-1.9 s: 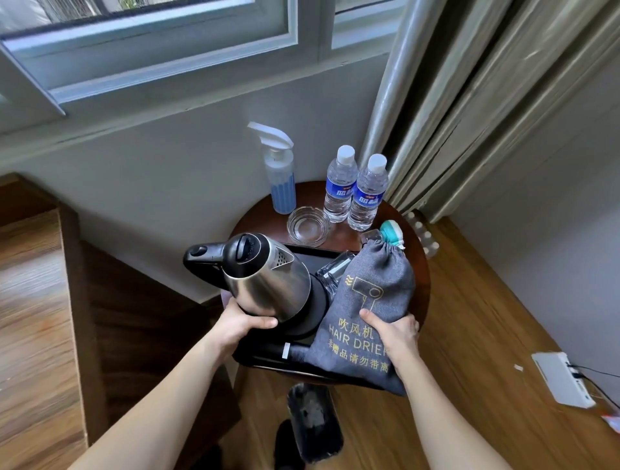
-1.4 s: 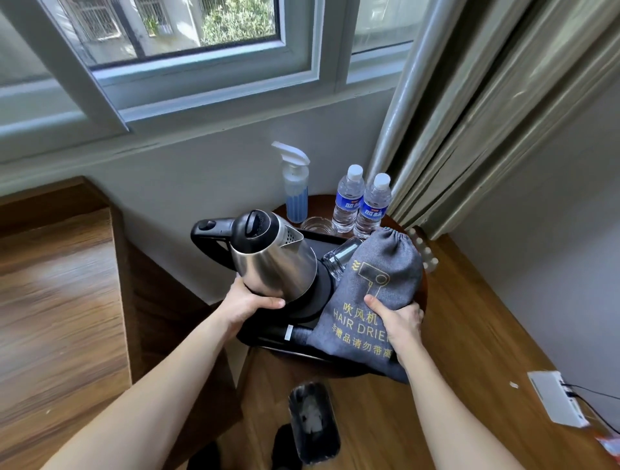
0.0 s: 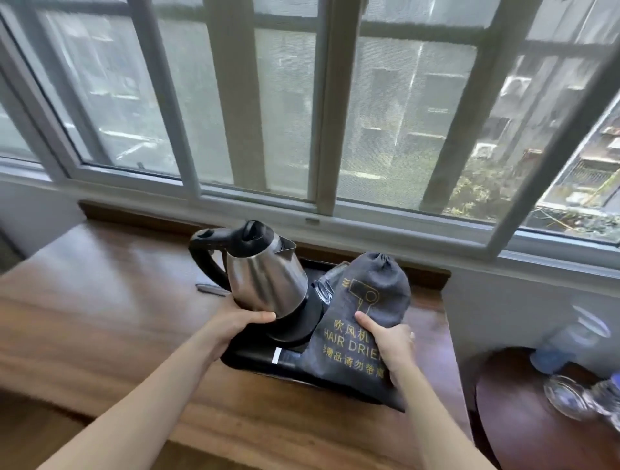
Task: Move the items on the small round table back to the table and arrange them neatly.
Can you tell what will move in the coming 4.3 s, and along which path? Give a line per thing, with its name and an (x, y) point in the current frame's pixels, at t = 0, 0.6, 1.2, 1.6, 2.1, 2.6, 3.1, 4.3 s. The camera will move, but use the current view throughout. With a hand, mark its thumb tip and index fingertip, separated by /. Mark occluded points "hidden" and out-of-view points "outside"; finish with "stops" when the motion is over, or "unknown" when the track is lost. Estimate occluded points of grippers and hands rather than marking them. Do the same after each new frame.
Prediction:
black serving tray: (308, 329) (195, 281) (108, 260) (76, 252) (68, 247) (68, 247) (67, 247) (53, 245)
steel electric kettle: (265, 271) (151, 244) (73, 225) (54, 216) (49, 215) (60, 216) (60, 216) (46, 214)
gray hair dryer bag: (360, 322) (234, 265) (143, 245) (109, 243) (99, 238) (97, 240) (96, 240) (80, 240)
black remote control: (272, 355) (166, 309) (76, 283) (43, 271) (37, 264) (38, 261) (36, 261) (22, 259)
clear drinking glass: (329, 282) (213, 242) (135, 227) (111, 224) (102, 222) (103, 225) (102, 225) (89, 222)
left hand: (277, 319)/(269, 299) (164, 280)/(158, 268) (73, 255)/(81, 249) (48, 245)/(57, 239) (38, 240)/(49, 234) (42, 239)/(54, 233) (41, 239)/(52, 233) (28, 239)/(42, 238)
right hand: (354, 310)/(391, 324) (234, 259)/(278, 272) (154, 245)/(199, 263) (123, 242)/(173, 261) (118, 240)/(163, 259) (118, 242)/(159, 262) (115, 241)/(159, 262) (97, 234)/(144, 250)

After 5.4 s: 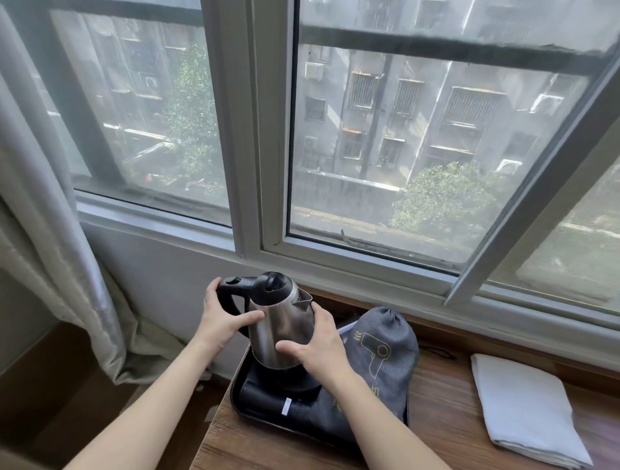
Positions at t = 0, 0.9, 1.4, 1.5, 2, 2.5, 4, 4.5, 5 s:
steel electric kettle: (280, 322) (302, 329) (304, 334) stops
gray hair dryer bag: (376, 368) (376, 368) (376, 368) (376, 368) (376, 368) (376, 368) (381, 387) (381, 398) (379, 394)
left hand: (262, 316)/(223, 279) (291, 327)/(255, 273) (291, 334)/(255, 279) (288, 339)/(251, 284) (287, 342)/(253, 284) (287, 341)/(253, 283) (400, 378)/(374, 326) (400, 393)/(377, 343) (387, 341)/(384, 306)
right hand: (276, 344)/(313, 301) (298, 354)/(326, 322) (298, 362)/(328, 330) (296, 366)/(328, 331) (297, 367)/(328, 332) (300, 367)/(330, 330) (388, 378)/(417, 340) (389, 389)/(405, 350) (404, 344)/(421, 328)

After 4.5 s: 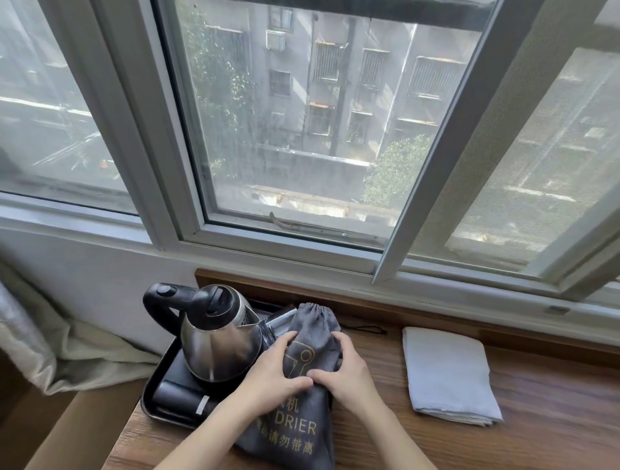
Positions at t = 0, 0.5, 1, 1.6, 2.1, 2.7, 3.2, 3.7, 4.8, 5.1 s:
gray hair dryer bag: (299, 386) (299, 381) (292, 405) (295, 402) (293, 397) (295, 397) (294, 400) (295, 398) (297, 394) (298, 394)
clear drinking glass: hidden hidden (316, 329) (315, 326) (316, 325) (332, 324) (319, 325) (313, 323) (312, 330) (312, 330)
clear drinking glass: (278, 324) (278, 324) (278, 324) (278, 324) (278, 324) (278, 324) (278, 324) (278, 324) (274, 305) (288, 297)
left hand: (314, 379)/(299, 329) (307, 326)/(307, 290) (315, 359)/(306, 367) (313, 358)/(304, 325) (323, 343)/(310, 303) (314, 354)/(297, 307) (314, 356)/(298, 310) (307, 346)/(290, 308) (300, 342)/(277, 306) (293, 322)/(266, 289)
right hand: (306, 375)/(330, 333) (325, 328)/(347, 309) (319, 354)/(321, 374) (320, 339)/(334, 314) (313, 346)/(326, 318) (324, 339)/(327, 302) (315, 339)/(313, 304) (301, 336)/(311, 301) (276, 324)/(276, 294) (285, 319)/(292, 289)

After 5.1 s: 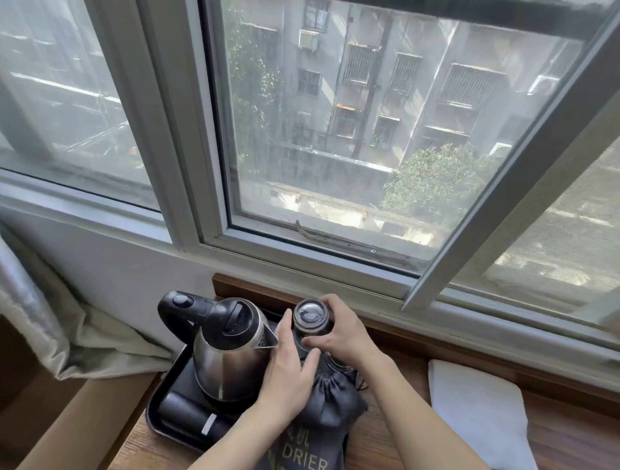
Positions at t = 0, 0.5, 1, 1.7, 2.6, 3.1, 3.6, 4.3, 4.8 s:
gray hair dryer bag: (314, 430) (313, 427) (313, 427) (307, 435) (320, 414) (317, 418) (313, 419) (311, 426) (302, 422)
clear drinking glass: (311, 319) (312, 331) (306, 331) stops
left hand: (314, 349)/(288, 307) (311, 344)/(294, 307) (305, 345)/(293, 308) (322, 387)/(307, 351) (318, 331)/(317, 336) (325, 384)/(313, 327) (321, 398)/(306, 340) (319, 404)/(301, 343) (263, 425)/(266, 390)
right hand: (305, 343)/(314, 309) (306, 345)/(315, 319) (306, 344)/(314, 322) (327, 395)/(347, 352) (362, 341)/(368, 352) (324, 400)/(364, 340) (303, 418)/(346, 355) (300, 422)/(342, 357) (254, 449)/(279, 394)

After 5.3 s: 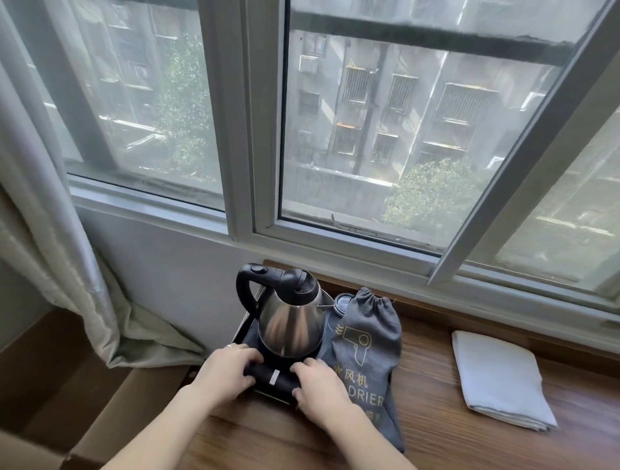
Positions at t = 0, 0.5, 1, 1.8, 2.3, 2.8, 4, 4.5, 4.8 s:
black remote control: (272, 377) (271, 377) (271, 380) (271, 376) (270, 376) (289, 388) hidden hidden hidden
left hand: (253, 375)/(263, 356) (247, 374)/(258, 355) (251, 363)/(253, 359) (251, 378)/(260, 354) (252, 379)/(261, 354) (305, 370)/(303, 354) outside outside outside
right hand: (296, 386)/(292, 364) (298, 389)/(297, 374) (295, 377)/(297, 370) (292, 389)/(294, 370) (292, 392)/(296, 371) (312, 356)/(323, 333) outside outside outside

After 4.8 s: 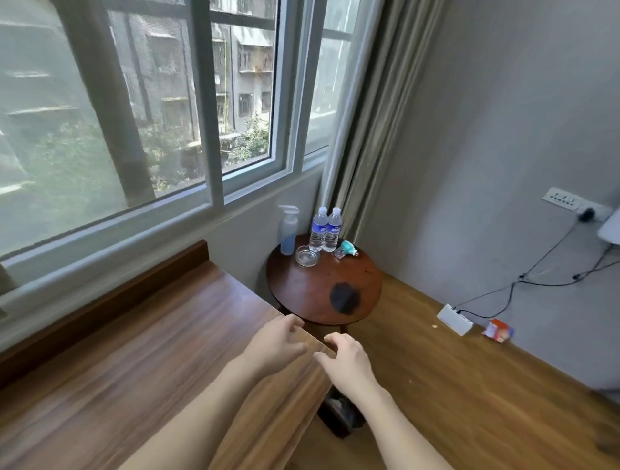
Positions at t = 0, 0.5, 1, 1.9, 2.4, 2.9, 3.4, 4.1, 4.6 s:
water bottle with blue label: (319, 230) (319, 230) (319, 230) (319, 229) (318, 231) (314, 214) (275, 219) (60, 348) outside
water bottle with blue label: (332, 231) (332, 231) (332, 231) (333, 229) (332, 231) (330, 214) (297, 216) (117, 325) outside
left hand: (305, 343)/(303, 323) (353, 287)/(342, 273) (343, 251)/(330, 239) (331, 221)/(320, 211) (328, 222)/(324, 211) (326, 203)/(318, 191) (293, 207)/(274, 191) (79, 339)/(18, 312) outside
right hand: (315, 350)/(323, 336) (363, 293)/(363, 284) (357, 257)/(358, 250) (334, 226)/(341, 216) (332, 226)/(335, 218) (330, 208)/(334, 200) (296, 210)/(301, 197) (95, 342)/(110, 302) outside

